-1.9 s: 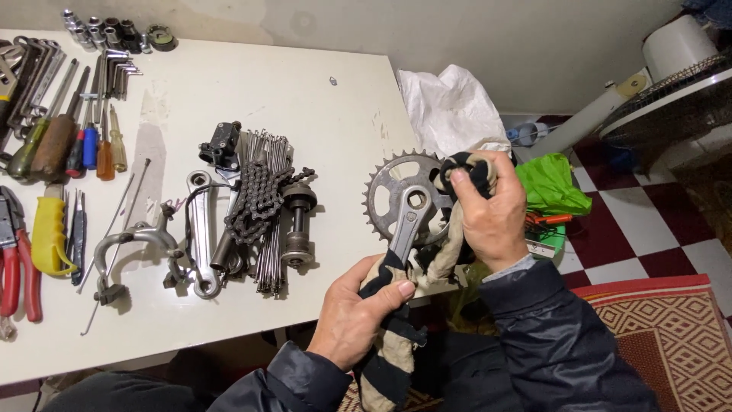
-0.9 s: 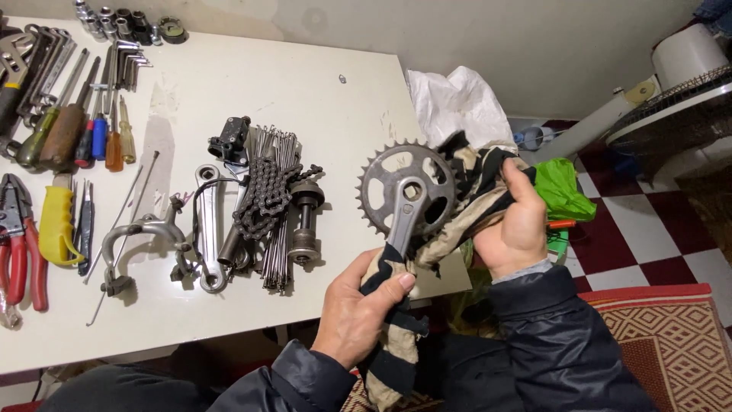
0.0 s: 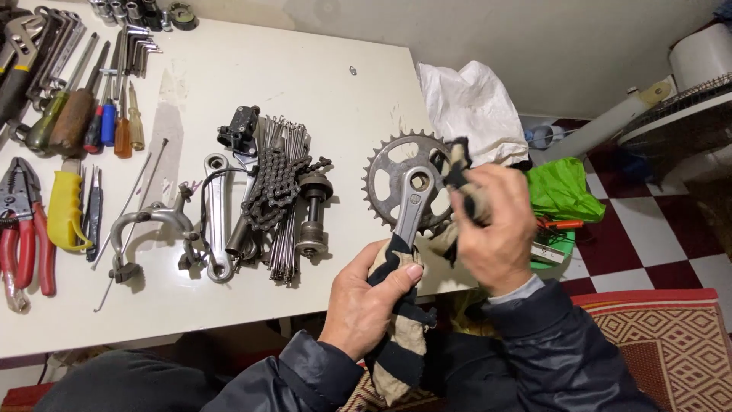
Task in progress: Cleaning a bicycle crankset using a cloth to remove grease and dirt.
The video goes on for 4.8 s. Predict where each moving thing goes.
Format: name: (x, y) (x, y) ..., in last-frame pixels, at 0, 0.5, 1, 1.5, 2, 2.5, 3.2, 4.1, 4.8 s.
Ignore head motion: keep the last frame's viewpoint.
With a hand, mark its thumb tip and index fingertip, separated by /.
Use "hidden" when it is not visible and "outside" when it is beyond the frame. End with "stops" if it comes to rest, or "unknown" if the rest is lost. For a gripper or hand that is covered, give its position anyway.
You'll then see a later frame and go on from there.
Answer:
black and beige striped cloth: (461, 192) (461, 190) (445, 215) (431, 231) (433, 234) (450, 223) (457, 206) (444, 216) (467, 218)
right hand: (453, 194)/(467, 177) (451, 216)/(449, 181) (422, 233)/(437, 206) (426, 243)/(424, 223) (438, 240)/(428, 215) (443, 209)/(444, 208) (455, 203)/(453, 181) (426, 216)/(439, 198) (459, 204)/(460, 187)

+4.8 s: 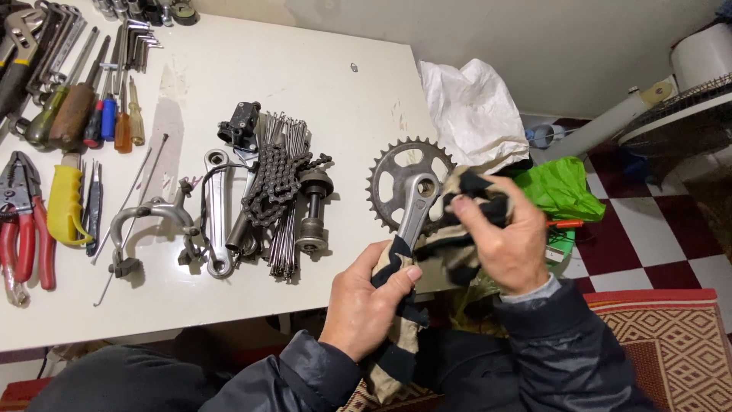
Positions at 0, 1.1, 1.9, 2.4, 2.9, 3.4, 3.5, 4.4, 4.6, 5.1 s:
silver bicycle crankset with chainring: (422, 192) (409, 184) (407, 182) (411, 184) (405, 181) (412, 183) (419, 187) (443, 211) (425, 239) (414, 255)
black and beige striped cloth: (396, 336) (406, 331) (403, 333) (404, 335) (401, 331) (403, 334) (404, 337) (373, 270) (366, 246) (362, 266)
black and beige striped cloth: (467, 215) (449, 211) (433, 221) (434, 219) (428, 229) (455, 210) (456, 211) (491, 204) (474, 215) (455, 226)
left hand: (415, 270)/(409, 250) (413, 269)/(412, 261) (411, 267)/(412, 244) (412, 269)/(413, 252) (408, 267)/(409, 253) (412, 269)/(413, 248) (417, 277)/(418, 251) (377, 226)/(375, 227) (361, 198)/(362, 194) (375, 213)/(376, 220)
right hand: (459, 201)/(461, 183) (434, 204)/(441, 179) (436, 223)/(426, 197) (433, 224)/(427, 202) (416, 229)/(419, 213) (456, 195)/(457, 178) (444, 200)/(448, 182) (476, 195)/(494, 167) (456, 211)/(465, 178) (436, 220)/(438, 189)

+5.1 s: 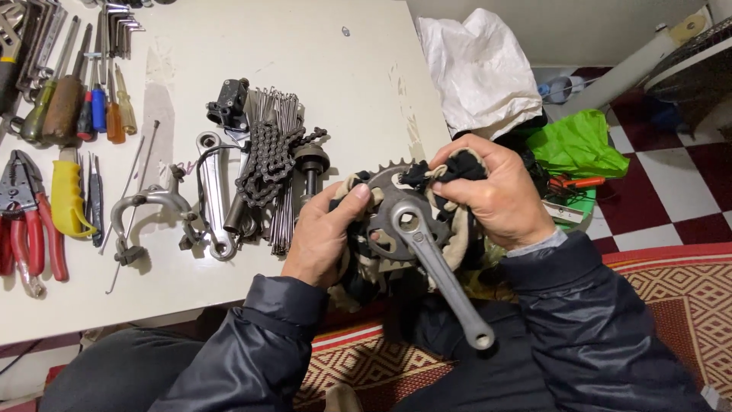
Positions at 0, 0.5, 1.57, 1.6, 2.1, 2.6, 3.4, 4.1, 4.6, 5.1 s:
silver bicycle crankset with chainring: (411, 225) (393, 208) (381, 177) (380, 175) (372, 163) (373, 167) (385, 168) (411, 192) (410, 196) (412, 202)
black and beige striped cloth: (358, 240) (354, 253) (356, 257) (358, 256) (370, 268) (368, 265) (375, 261) (386, 283) (377, 277) (379, 274)
black and beige striped cloth: (453, 192) (447, 217) (549, 166) (531, 178) (429, 230) (426, 208) (429, 205) (449, 217) (449, 223) (456, 216)
left hand: (367, 184)/(370, 192) (342, 177)/(347, 186) (329, 180)/(345, 196) (328, 179)/(344, 198) (320, 195)/(330, 201) (333, 191)/(345, 190) (344, 196)/(356, 191) (342, 217)/(362, 210) (360, 204)/(371, 215) (367, 205)/(375, 213)
right hand: (432, 187)/(432, 154) (423, 206)/(428, 175) (569, 174)/(579, 171) (569, 196)/(572, 197) (435, 186)/(437, 187) (427, 197)/(434, 182) (418, 192)/(429, 163) (446, 187)/(453, 158) (442, 186)/(447, 172) (448, 190)/(464, 162)

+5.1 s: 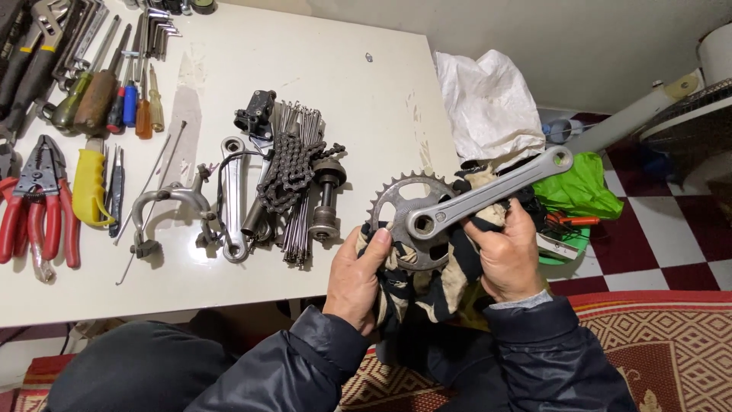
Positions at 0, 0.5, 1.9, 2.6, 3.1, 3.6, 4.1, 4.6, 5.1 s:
silver bicycle crankset with chainring: (428, 221) (417, 216) (409, 253) (394, 231) (400, 225) (424, 204) (419, 212) (423, 208) (427, 221)
black and beige striped cloth: (392, 286) (368, 251) (373, 257) (352, 238) (367, 237) (405, 247) (382, 245) (397, 232) (392, 238)
black and beige striped cloth: (467, 238) (535, 214) (443, 236) (443, 225) (438, 217) (455, 206) (450, 210) (453, 208) (457, 212)
left hand: (387, 219)/(392, 228) (368, 217)/(376, 209) (387, 234)/(383, 245) (367, 222)/(365, 236) (378, 227)/(376, 231) (411, 254)/(405, 230) (345, 208)/(354, 206) (397, 240)/(398, 202) (383, 212)/(383, 184)
right hand: (462, 213)/(479, 189) (594, 186)/(599, 183) (422, 220)/(421, 205) (436, 242)/(431, 220) (430, 231)/(424, 209) (433, 215)/(432, 192) (438, 228)/(439, 209) (439, 223)/(447, 206) (437, 220)/(449, 203)

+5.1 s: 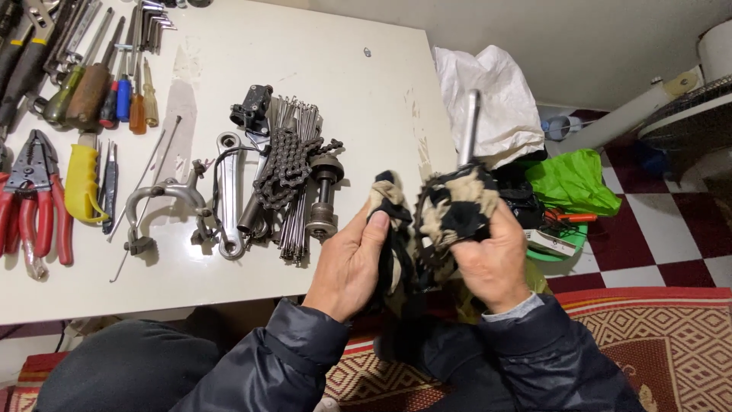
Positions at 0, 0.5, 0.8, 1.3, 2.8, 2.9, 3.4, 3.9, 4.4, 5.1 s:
silver bicycle crankset with chainring: (428, 217) (421, 191) (416, 205) (413, 201) (437, 247) (433, 245) (425, 267) (400, 257) (401, 276) (422, 291)
black and beige striped cloth: (392, 235) (399, 248) (402, 243) (410, 247) (431, 273) (425, 268) (384, 253) (370, 290) (371, 296) (385, 252)
black and beige striped cloth: (457, 208) (443, 219) (446, 216) (439, 213) (467, 172) (473, 169) (471, 194) (472, 192) (457, 219) (483, 156)
left hand: (384, 209)/(383, 181) (403, 230)/(413, 230) (412, 249)/(403, 251) (419, 263)/(411, 257) (433, 300)/(418, 288) (421, 288)/(410, 285) (403, 242)/(402, 248) (375, 230)/(377, 229) (384, 248)/(394, 251) (404, 253)/(397, 265)
right hand: (437, 217)/(450, 200) (414, 243)/(427, 216) (427, 234)/(432, 213) (426, 222)/(437, 200) (483, 157)/(471, 149) (496, 150)/(485, 141) (448, 226)/(456, 187) (476, 206)/(482, 176) (492, 221)/(454, 190) (492, 156)/(485, 147)

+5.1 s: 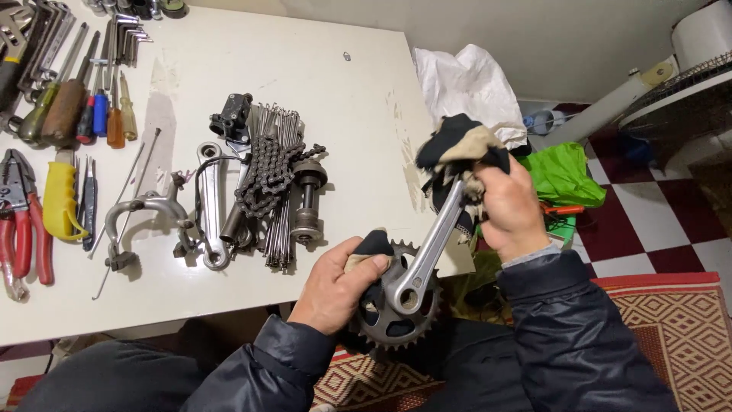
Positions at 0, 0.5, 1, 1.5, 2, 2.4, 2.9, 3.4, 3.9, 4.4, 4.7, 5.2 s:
silver bicycle crankset with chainring: (406, 294) (403, 297) (402, 251) (403, 243) (398, 225) (401, 234) (407, 253) (411, 255) (405, 262) (404, 243) (395, 186) (371, 195)
black and beige striped cloth: (368, 256) (369, 257) (382, 246) (385, 255) (399, 254) (358, 247) (369, 267) (362, 249) (357, 248) (346, 252) (386, 267) (402, 270)
black and beige striped cloth: (460, 158) (473, 170) (430, 199) (428, 168) (441, 173) (479, 166) (473, 164) (482, 156) (500, 169) (530, 186) (526, 194) (490, 249)
left hand: (386, 257)/(380, 269) (381, 257)/(374, 272) (375, 262)/(372, 261) (386, 276)/(374, 275) (401, 266)/(389, 272) (354, 229)/(357, 229) (393, 256)/(385, 244) (388, 251)/(374, 244) (385, 260)/(376, 245) (353, 220)/(350, 215) (342, 243)/(382, 232) (357, 238)/(396, 233)
right hand: (469, 158)/(461, 149) (465, 163)/(463, 154) (430, 209)/(416, 201) (411, 184)/(418, 167) (424, 191)/(434, 162) (452, 180)/(482, 141) (458, 184)/(480, 149) (459, 177)/(504, 140) (480, 169)/(494, 147) (530, 176)/(537, 154) (534, 192)/(542, 168) (495, 243)/(499, 224)

